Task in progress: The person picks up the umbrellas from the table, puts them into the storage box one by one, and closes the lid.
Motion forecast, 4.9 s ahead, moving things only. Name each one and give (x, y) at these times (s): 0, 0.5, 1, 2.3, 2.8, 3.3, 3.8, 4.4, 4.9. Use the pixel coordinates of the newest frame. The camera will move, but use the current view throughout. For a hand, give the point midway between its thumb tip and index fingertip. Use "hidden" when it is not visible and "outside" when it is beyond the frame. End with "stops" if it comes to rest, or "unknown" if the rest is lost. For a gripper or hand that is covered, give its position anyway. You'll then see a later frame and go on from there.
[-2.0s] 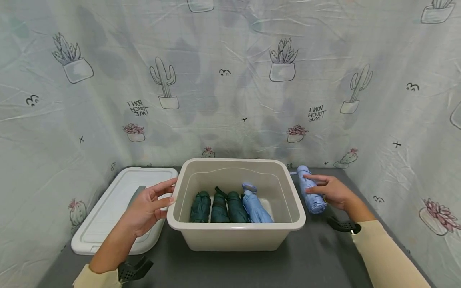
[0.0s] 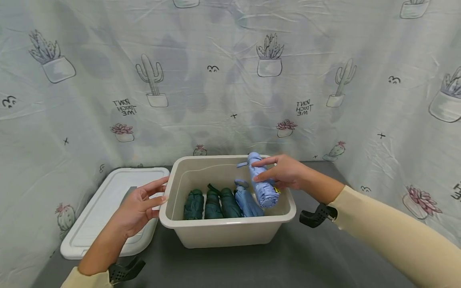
light blue folded umbrella: (262, 182) (257, 191) (256, 193) (261, 198) stops
left hand: (167, 187) (166, 187) (166, 187) (166, 186) (164, 186) (158, 183) (150, 186) (133, 191) (130, 197)
right hand: (252, 173) (244, 184) (243, 187) (253, 191) (253, 182) (258, 174) (263, 174) (275, 196) (280, 220)

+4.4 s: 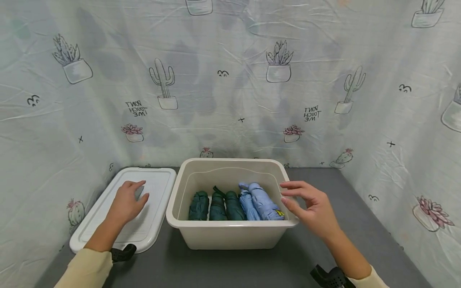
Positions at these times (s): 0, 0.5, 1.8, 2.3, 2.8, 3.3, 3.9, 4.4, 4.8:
white box lid with gray handle: (127, 206) (127, 206) (127, 206) (127, 205) (128, 205) (128, 204) (128, 204) (127, 197) (130, 188)
left hand: (142, 190) (138, 196) (132, 200) (130, 200) (131, 200) (131, 200) (131, 200) (127, 193) (130, 186)
right hand: (281, 201) (285, 225) (290, 229) stops

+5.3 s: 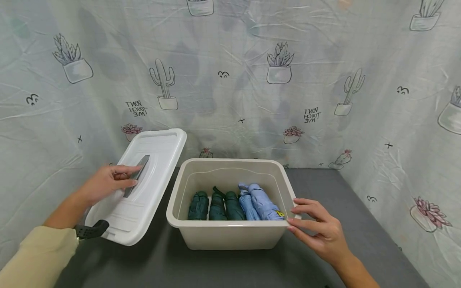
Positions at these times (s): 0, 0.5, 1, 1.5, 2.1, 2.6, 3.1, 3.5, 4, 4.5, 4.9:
white box lid with gray handle: (136, 178) (151, 169) (183, 168) (210, 174) (226, 180) (231, 183) (233, 184) stops
left hand: (135, 176) (150, 168) (180, 170) (208, 175) (225, 183) (231, 186) (233, 187) (234, 187) (232, 189) (225, 188) (206, 174)
right hand: (289, 229) (289, 229) (289, 228) (290, 228) (293, 228) (300, 217) (291, 223) stops

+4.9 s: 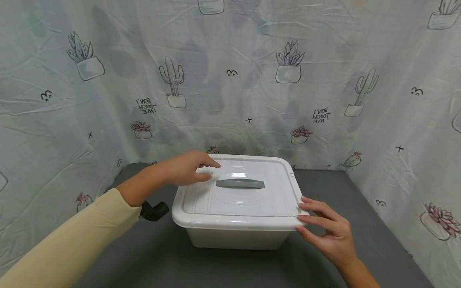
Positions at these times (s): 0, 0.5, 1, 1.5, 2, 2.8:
left hand: (213, 173) (197, 168) unknown
right hand: (298, 227) (298, 227) (302, 232) (304, 238) (303, 227) (296, 227)

